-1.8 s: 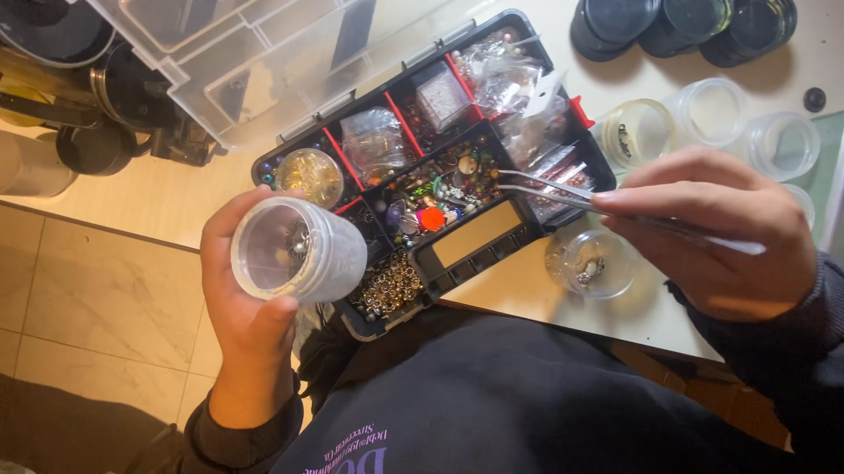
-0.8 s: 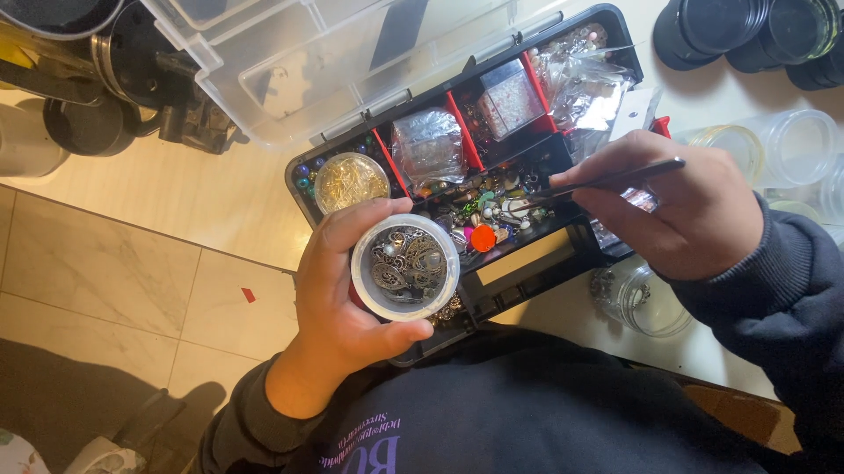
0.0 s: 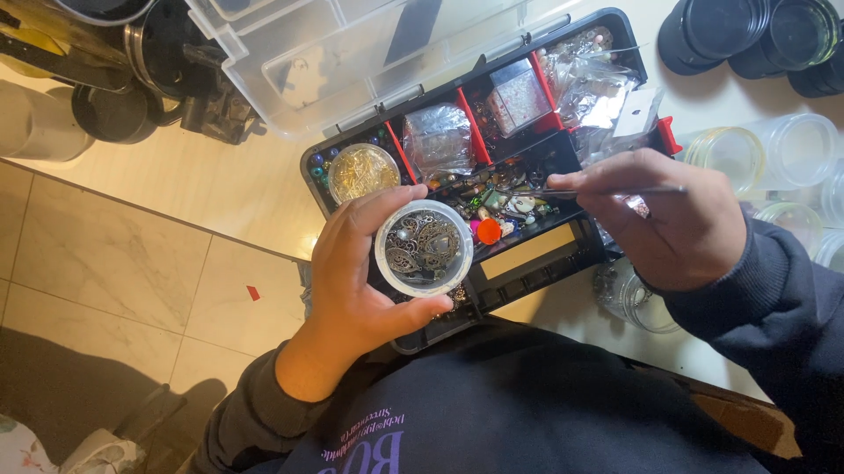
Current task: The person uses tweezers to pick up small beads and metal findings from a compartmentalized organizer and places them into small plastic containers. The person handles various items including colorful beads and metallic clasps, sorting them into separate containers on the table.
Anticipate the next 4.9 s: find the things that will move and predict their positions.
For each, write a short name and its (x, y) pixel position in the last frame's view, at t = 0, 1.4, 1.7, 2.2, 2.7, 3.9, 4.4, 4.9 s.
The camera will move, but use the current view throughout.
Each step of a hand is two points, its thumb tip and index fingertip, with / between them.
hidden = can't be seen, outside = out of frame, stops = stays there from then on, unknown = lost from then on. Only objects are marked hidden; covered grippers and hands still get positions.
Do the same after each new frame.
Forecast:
metal tweezers: (593, 192) (587, 245) (583, 225) (578, 238) (568, 231) (797, 234) outside outside
clear jar of bronze metal findings: (423, 248) (426, 249) (426, 247) (427, 243) (425, 244) (432, 252) (544, 273) (646, 309)
large hot pink bead: hidden hidden hidden (477, 220) (477, 220) (622, 248) (802, 251) (800, 251)
flat orange bead: (488, 230) (488, 230) (488, 230) (504, 214) (531, 201) stops
left hand: (454, 297)/(415, 194) (462, 299)/(401, 202) (462, 298)/(404, 197) (464, 290)/(408, 191) (462, 292)/(404, 194) (464, 298)/(416, 201) (569, 329)/(551, 213) (651, 380)/(671, 259)
right hand: (588, 194)/(581, 181) (572, 253)/(564, 232) (571, 228)/(568, 219) (561, 240)/(551, 227) (545, 235)/(546, 217) (789, 232)/(795, 210) outside outside

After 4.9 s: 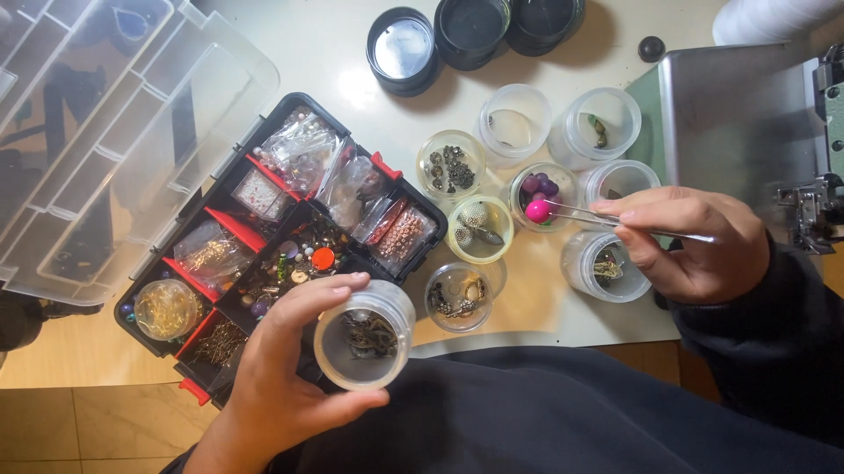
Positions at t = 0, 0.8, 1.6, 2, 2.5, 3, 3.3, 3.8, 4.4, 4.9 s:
metal tweezers: (629, 224) (681, 213) (705, 210) (766, 210) (546, 219) (271, 286) (272, 266) (273, 269) (272, 267) (200, 353)
clear jar of bronze metal findings: (364, 337) (547, 298) (542, 286) (542, 286) (542, 286) hidden hidden hidden hidden hidden
clear jar of colorful beads: (542, 196) (542, 196) (540, 200) (556, 201) (167, 328) (168, 362) (180, 358) (185, 357) (142, 357) (164, 350)
large hot pink bead: (537, 211) (532, 215) (533, 218) (543, 224) (177, 353) (170, 381) (178, 375) (183, 374) (149, 374) (167, 374)
round purple bead: hidden hidden hidden hidden hidden (239, 315) (239, 315) (239, 315) (235, 308) (184, 323)
left hand: (385, 399)/(344, 294) (537, 338)/(577, 273) (524, 251)/(518, 214) (538, 238)/(527, 220) (173, 375)/(150, 374) (183, 398)/(154, 400) (192, 391)/(166, 394) (200, 388)/(168, 388) (163, 390)/(130, 390) (202, 374)/(87, 351)
right hand: (621, 234)/(628, 217) (674, 210)/(688, 196) (702, 209)/(717, 192) (777, 206)/(789, 193) (543, 244)/(562, 204) (271, 292)/(259, 281) (275, 272)/(267, 254) (273, 279)/(262, 262) (273, 269)/(268, 257) (205, 355)/(181, 345)

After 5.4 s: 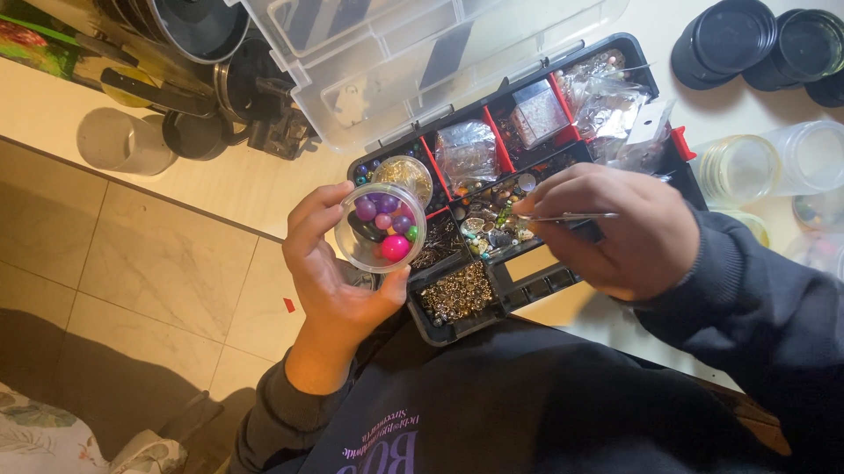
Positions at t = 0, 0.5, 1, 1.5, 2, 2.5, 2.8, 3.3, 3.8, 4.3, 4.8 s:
metal tweezers: (557, 217) (501, 217) (510, 212) (517, 203) (511, 199) (518, 206) (521, 210) (508, 209) (517, 200) stops
left hand: (401, 263)/(336, 211) (403, 264)/(343, 211) (403, 263)/(347, 208) (401, 263)/(344, 207) (404, 261)/(344, 201) (405, 260)/(349, 201) stops
right hand: (533, 223)/(540, 213) (494, 219)/(491, 211) (504, 214)/(501, 208) (509, 206)/(507, 199) (506, 201)/(503, 197) (513, 210)/(509, 206) (515, 220)/(511, 214) (507, 214)/(499, 205) (517, 202)/(512, 199) stops

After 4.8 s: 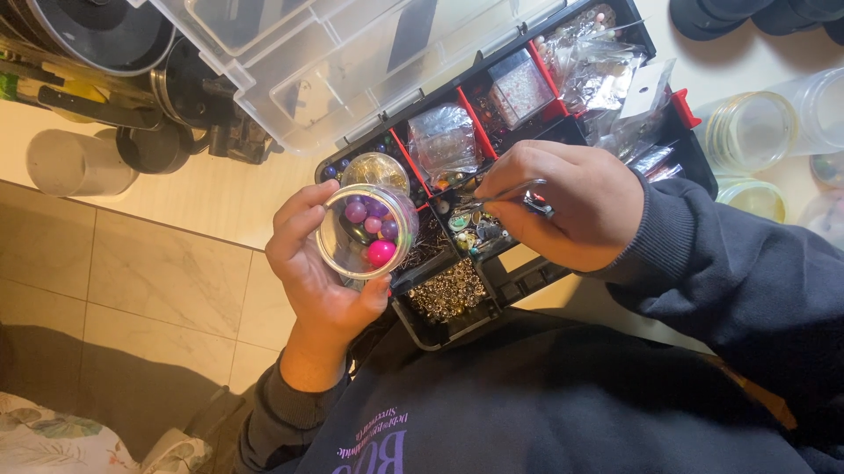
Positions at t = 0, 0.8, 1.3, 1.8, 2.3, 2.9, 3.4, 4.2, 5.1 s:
metal tweezers: (498, 196) (482, 216) (498, 213) (495, 216) (507, 236) (514, 232) (533, 219) (527, 169) (608, 212)
clear jar of colorful beads: (367, 230) (366, 233) (369, 234) (372, 235) (372, 235) (373, 234) (373, 234) (375, 234) (405, 240)
large hot pink bead: (380, 253) (380, 256) (381, 257) (384, 258) (385, 258) (385, 257) (385, 258) (387, 259) (410, 264)
round white bead: (442, 207) (442, 207) (442, 207) (442, 207) (442, 207) (442, 207) (442, 207) (442, 207) (430, 246)
left hand: (384, 273)/(316, 214) (386, 275)/(318, 216) (390, 272)/(324, 217) (391, 274)/(330, 215) (391, 274)/(330, 215) (391, 275)/(330, 215) (390, 276)/(330, 214) (394, 277)/(334, 215) (429, 279)/(366, 222)
right hand: (495, 202)/(489, 196) (480, 221)/(473, 214) (500, 211)/(489, 212) (492, 219)/(481, 212) (488, 236)/(494, 228) (499, 238)/(482, 234) (513, 225)/(501, 218) (518, 186)/(529, 168) (568, 221)/(592, 187)

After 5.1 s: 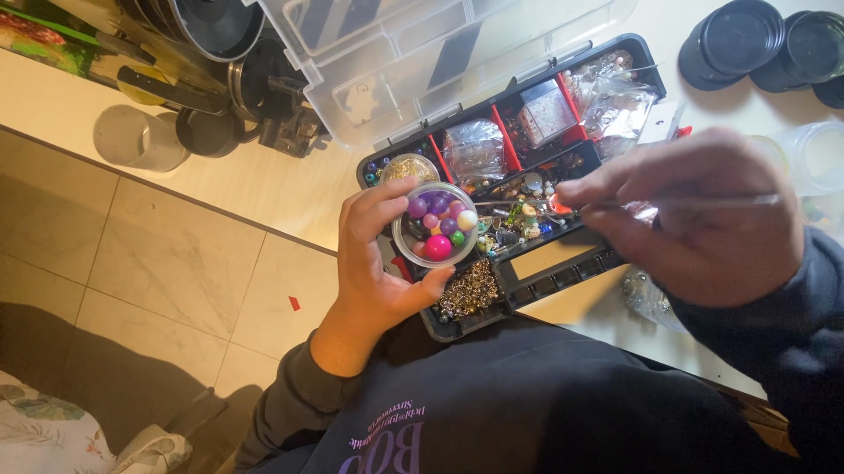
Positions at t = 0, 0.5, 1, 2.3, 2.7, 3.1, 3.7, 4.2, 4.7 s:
metal tweezers: (622, 204) (606, 219) (571, 197) (576, 205) (567, 215) (575, 196) (580, 190) (563, 190) (590, 167)
round white bead: (467, 220) (458, 241) stops
right hand: (586, 213)/(610, 181) (570, 232)/(597, 215) (550, 204)/(557, 193) (556, 200)/(558, 193) (546, 214)/(558, 205) (561, 193)/(567, 194) (561, 194)/(565, 184) (549, 196)/(548, 187) (571, 175)/(573, 172)

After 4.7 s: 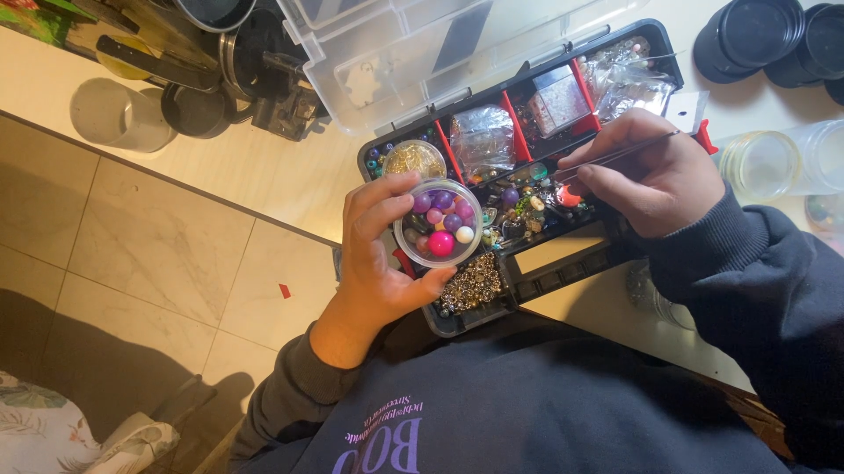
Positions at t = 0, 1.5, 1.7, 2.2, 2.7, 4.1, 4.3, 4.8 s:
metal tweezers: (600, 159) (560, 187) (574, 219) (678, 154) (574, 198) (667, 182) (656, 173) (678, 175)
round white bead: (464, 234) (469, 232) (475, 231) (473, 221) (472, 211) stops
round purple bead: (509, 196) (537, 175) (520, 207) (437, 204) hidden hidden hidden hidden
left hand: (453, 266)/(410, 203) (462, 266)/(414, 205) (470, 267)/(424, 203) (425, 267)/(380, 187) (464, 258)/(419, 209) (459, 258)/(416, 202) stops
right hand: (580, 167)/(582, 164) (544, 194)/(538, 172) (513, 218)/(521, 197) (654, 137)/(625, 146) (562, 199)/(558, 199) (642, 187)/(660, 174) (645, 174)/(644, 165) (672, 171)/(664, 169)

